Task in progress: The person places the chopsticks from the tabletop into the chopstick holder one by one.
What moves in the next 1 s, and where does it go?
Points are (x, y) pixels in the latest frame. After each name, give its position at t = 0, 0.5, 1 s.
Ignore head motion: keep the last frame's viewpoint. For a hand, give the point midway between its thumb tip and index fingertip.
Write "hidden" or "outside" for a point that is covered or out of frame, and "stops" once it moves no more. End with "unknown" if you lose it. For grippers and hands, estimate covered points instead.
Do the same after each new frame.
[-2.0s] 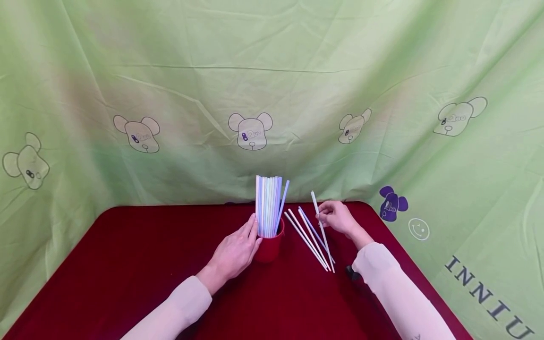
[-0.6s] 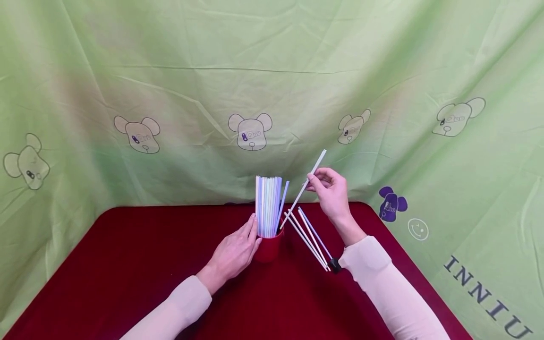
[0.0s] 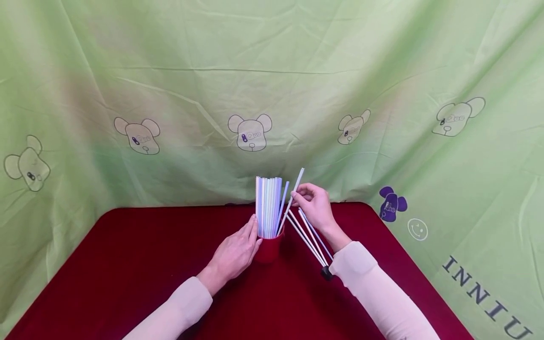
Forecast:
pale green chopstick: (290, 203) (282, 208) (279, 208)
right hand: (298, 193) (289, 201) (285, 202)

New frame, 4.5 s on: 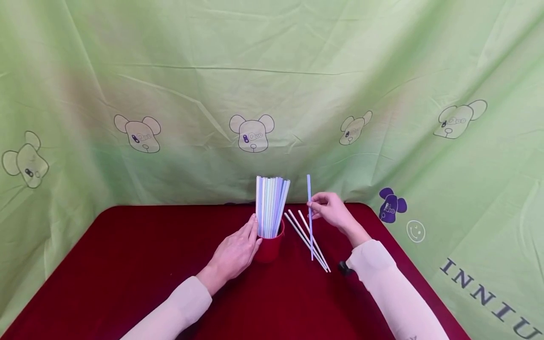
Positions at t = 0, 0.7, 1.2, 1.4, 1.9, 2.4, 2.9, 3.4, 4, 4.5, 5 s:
blue chopstick: (310, 217) (300, 190) (294, 196) (290, 201) (285, 207) stops
right hand: (314, 206) (308, 181) (301, 190) (296, 195) (291, 204) (288, 210) (287, 212) (290, 209) (313, 222) (317, 231) (317, 229)

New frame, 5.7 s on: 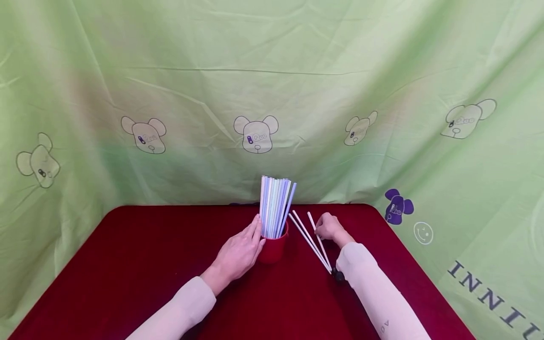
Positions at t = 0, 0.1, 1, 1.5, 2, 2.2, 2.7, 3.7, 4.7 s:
cream chopstick: (320, 243) (321, 244) (328, 240) (321, 227) (317, 203) (317, 196) (312, 188) (293, 204) (287, 212)
right hand: (323, 234) (323, 235) (328, 225) (326, 210) (327, 189) (328, 182) (323, 176) (301, 197) (293, 209)

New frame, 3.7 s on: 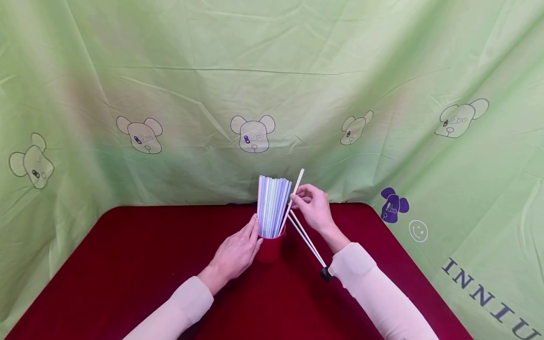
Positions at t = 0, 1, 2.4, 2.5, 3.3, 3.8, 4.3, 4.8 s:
cream chopstick: (309, 239) (309, 239) (310, 238) (311, 239) (318, 232) (317, 218) (312, 198) (306, 186)
right hand: (298, 196) (290, 208) (312, 226) (313, 227) (322, 220) (321, 204) (320, 184) (316, 176)

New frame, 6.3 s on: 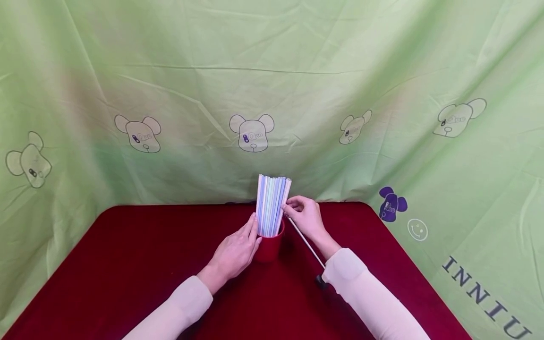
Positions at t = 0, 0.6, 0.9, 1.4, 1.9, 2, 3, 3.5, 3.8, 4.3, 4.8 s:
pale green chopstick: (306, 242) (306, 242) (306, 242) (307, 243) (310, 237) (310, 234) (310, 196) (304, 184) (298, 191) (289, 203) (286, 210)
right hand: (290, 205) (302, 212) (304, 222) (308, 230) (313, 223) (313, 220) (317, 182) (314, 172) (306, 180) (295, 196) (290, 205)

